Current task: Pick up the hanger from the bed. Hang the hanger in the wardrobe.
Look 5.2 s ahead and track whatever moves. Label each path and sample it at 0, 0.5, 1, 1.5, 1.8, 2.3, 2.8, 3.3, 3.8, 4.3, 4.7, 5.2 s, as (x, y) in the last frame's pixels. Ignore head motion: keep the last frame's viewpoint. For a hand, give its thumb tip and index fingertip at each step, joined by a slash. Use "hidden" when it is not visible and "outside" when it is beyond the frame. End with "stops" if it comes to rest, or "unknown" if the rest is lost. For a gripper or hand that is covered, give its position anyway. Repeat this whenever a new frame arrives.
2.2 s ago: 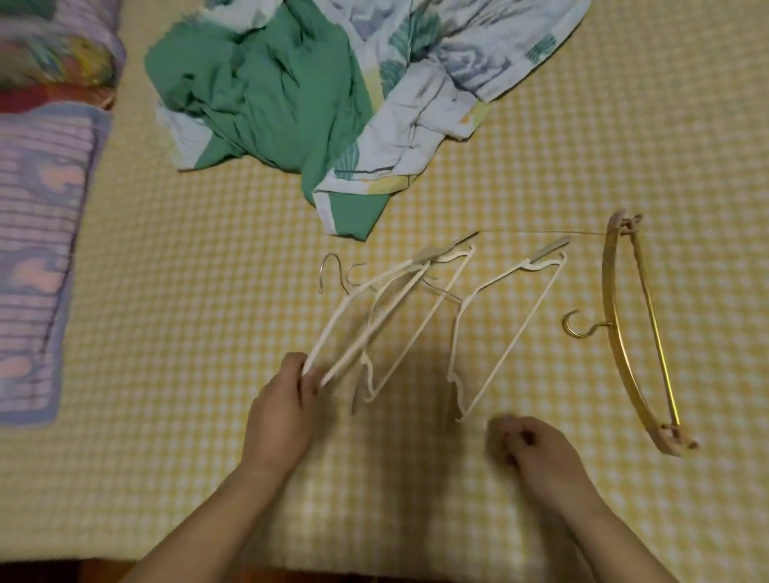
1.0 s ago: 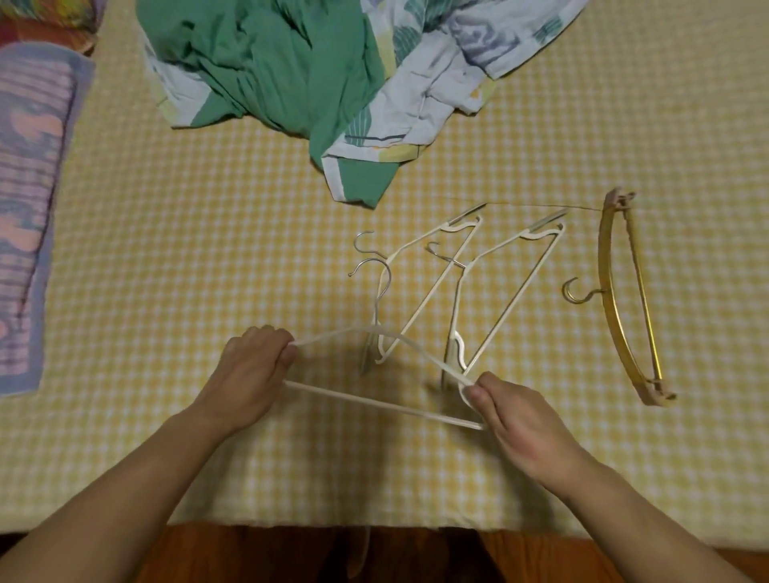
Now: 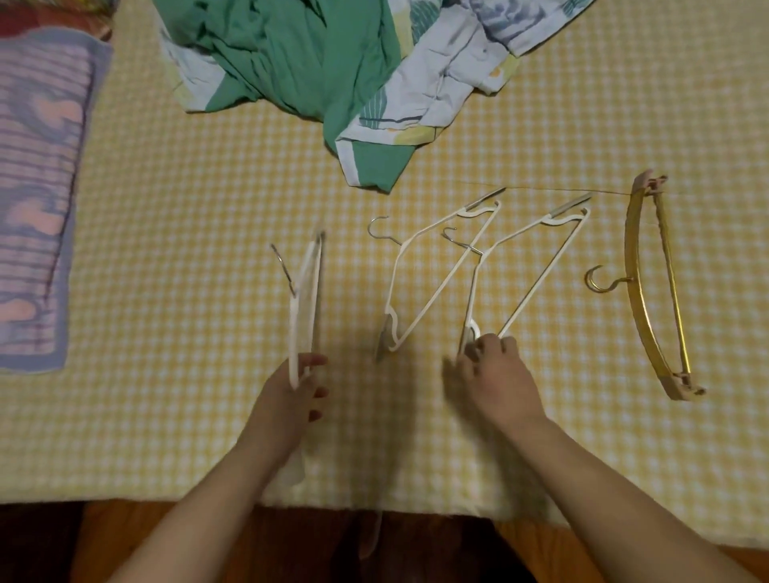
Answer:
white plastic hanger: (300, 327) (293, 327) outside hidden hidden hidden hidden hidden hidden hidden hidden hidden
white plastic hanger: (507, 274) (528, 285) outside hidden hidden hidden hidden hidden hidden hidden hidden hidden
left hand: (312, 375)/(329, 360) (296, 390)/(312, 369) unknown
right hand: (460, 355)/(474, 347) (499, 363)/(506, 359) outside unknown

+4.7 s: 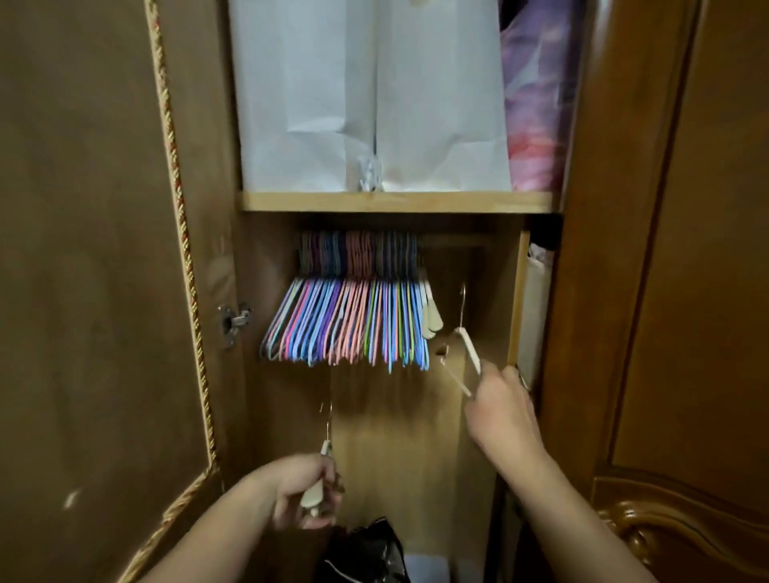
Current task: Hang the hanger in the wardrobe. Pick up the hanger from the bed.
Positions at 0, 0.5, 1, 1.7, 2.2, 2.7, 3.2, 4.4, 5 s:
white plastic hanger: (324, 469) (325, 425) (373, 463) (471, 343) (443, 286) (437, 292) (445, 297) (455, 304) (455, 304)
white plastic hanger: (464, 358) (444, 285) (436, 304) stops
left hand: (329, 490)/(341, 489) (327, 439)/(335, 449) (374, 452)/(384, 471) (449, 358)/(455, 372) (339, 334)/(347, 344) (348, 339)/(357, 348) (341, 354)/(351, 359) (287, 479)/(309, 484) unknown
right hand: (474, 393)/(477, 363) (450, 300)/(455, 284) (442, 371)/(447, 367) (487, 371)/(487, 341) (445, 296)/(444, 277) (444, 310)/(448, 284) (454, 317)/(455, 295) (364, 348)/(342, 347) unknown

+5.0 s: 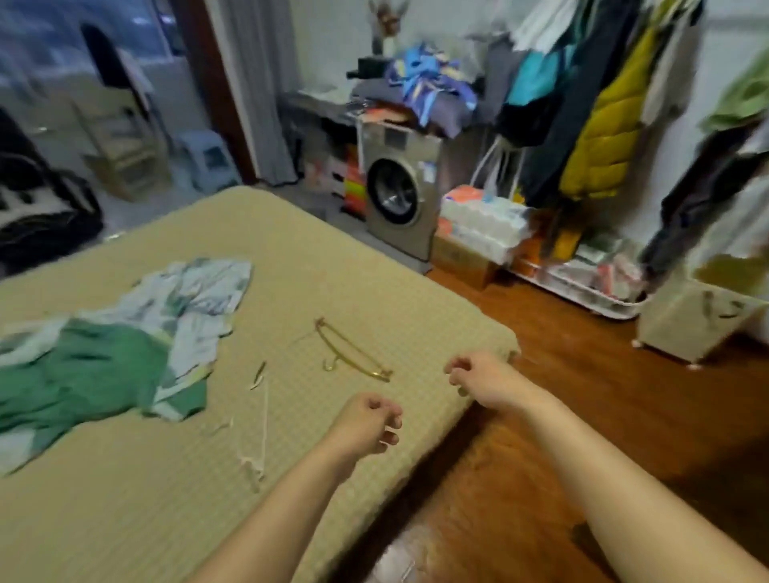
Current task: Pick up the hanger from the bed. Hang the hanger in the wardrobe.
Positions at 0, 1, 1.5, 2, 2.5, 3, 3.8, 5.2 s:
white plastic hanger: (250, 427) (237, 413) (236, 397) (251, 341) (443, 361) hidden hidden hidden
gold metal hanger: (350, 352) (350, 352) (344, 355) (363, 342) (576, 440) hidden hidden hidden
left hand: (389, 416)/(402, 418) (241, 454)/(234, 468) (234, 443)/(233, 439) (245, 391)/(250, 374) (403, 391)/(419, 390) outside unknown
right hand: (454, 375)/(444, 377) (339, 404)/(334, 407) (358, 378)/(366, 362) (375, 357)/(377, 362) (573, 477)/(575, 477) unknown

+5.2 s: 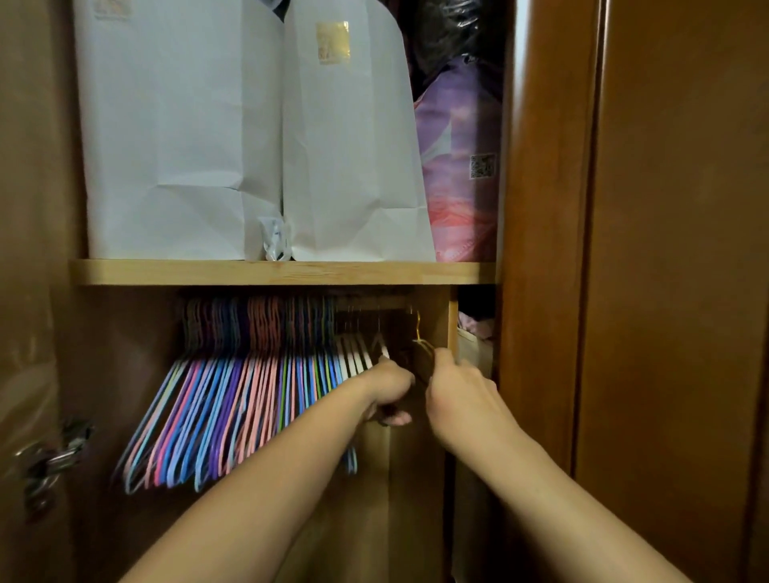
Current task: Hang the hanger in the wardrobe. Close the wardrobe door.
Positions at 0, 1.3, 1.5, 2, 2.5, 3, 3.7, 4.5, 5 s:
white plastic hanger: (384, 357) (391, 373) stops
gold metal hanger: (425, 358) (381, 359) (381, 360) (400, 354) (391, 356) (393, 357) (388, 355) (443, 372) (443, 372)
bunch of colorful hangers: (240, 403) (252, 402) (252, 401) (256, 403) (253, 403) (267, 403) (275, 403) (311, 440) (311, 440)
left hand: (410, 381)/(403, 378) (308, 390)/(296, 382) (322, 399)/(300, 367) (341, 392)/(333, 361) (311, 388)/(279, 353) (277, 367)/(246, 354) (259, 363)/(245, 362) (244, 532)/(240, 510) unknown
right hand: (425, 392)/(431, 354) (391, 369)/(397, 330) (393, 375)/(400, 340) (395, 374)/(397, 348) (390, 368)/(394, 346) (386, 369)/(391, 349) (383, 376)/(389, 351) (380, 492)/(373, 457) outside

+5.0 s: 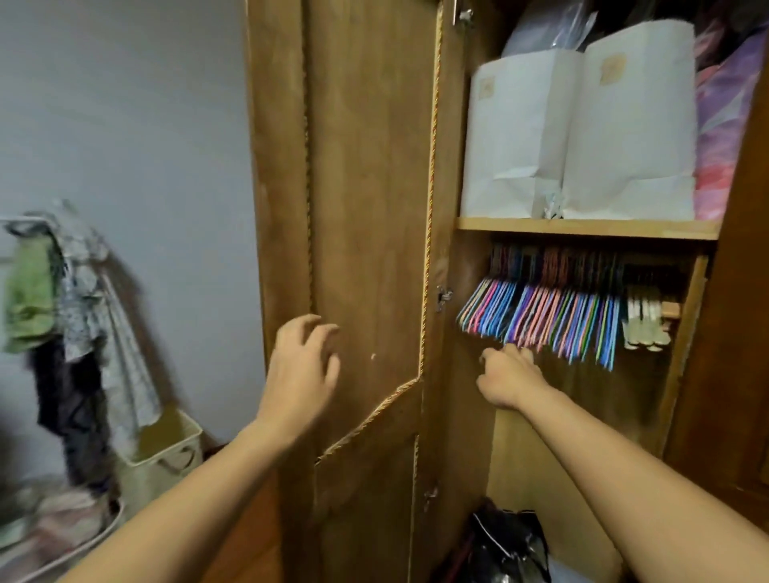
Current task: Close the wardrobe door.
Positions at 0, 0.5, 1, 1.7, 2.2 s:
wooden wardrobe door: (354, 264) (358, 280) (475, 278) (522, 250) (523, 243)
left hand: (332, 351)/(333, 328) (305, 329)/(302, 324) (566, 352)/(512, 258) (674, 352)/(667, 264) (666, 334)/(675, 269)
right hand: (483, 375)/(483, 359) (505, 397)/(514, 382) outside outside outside

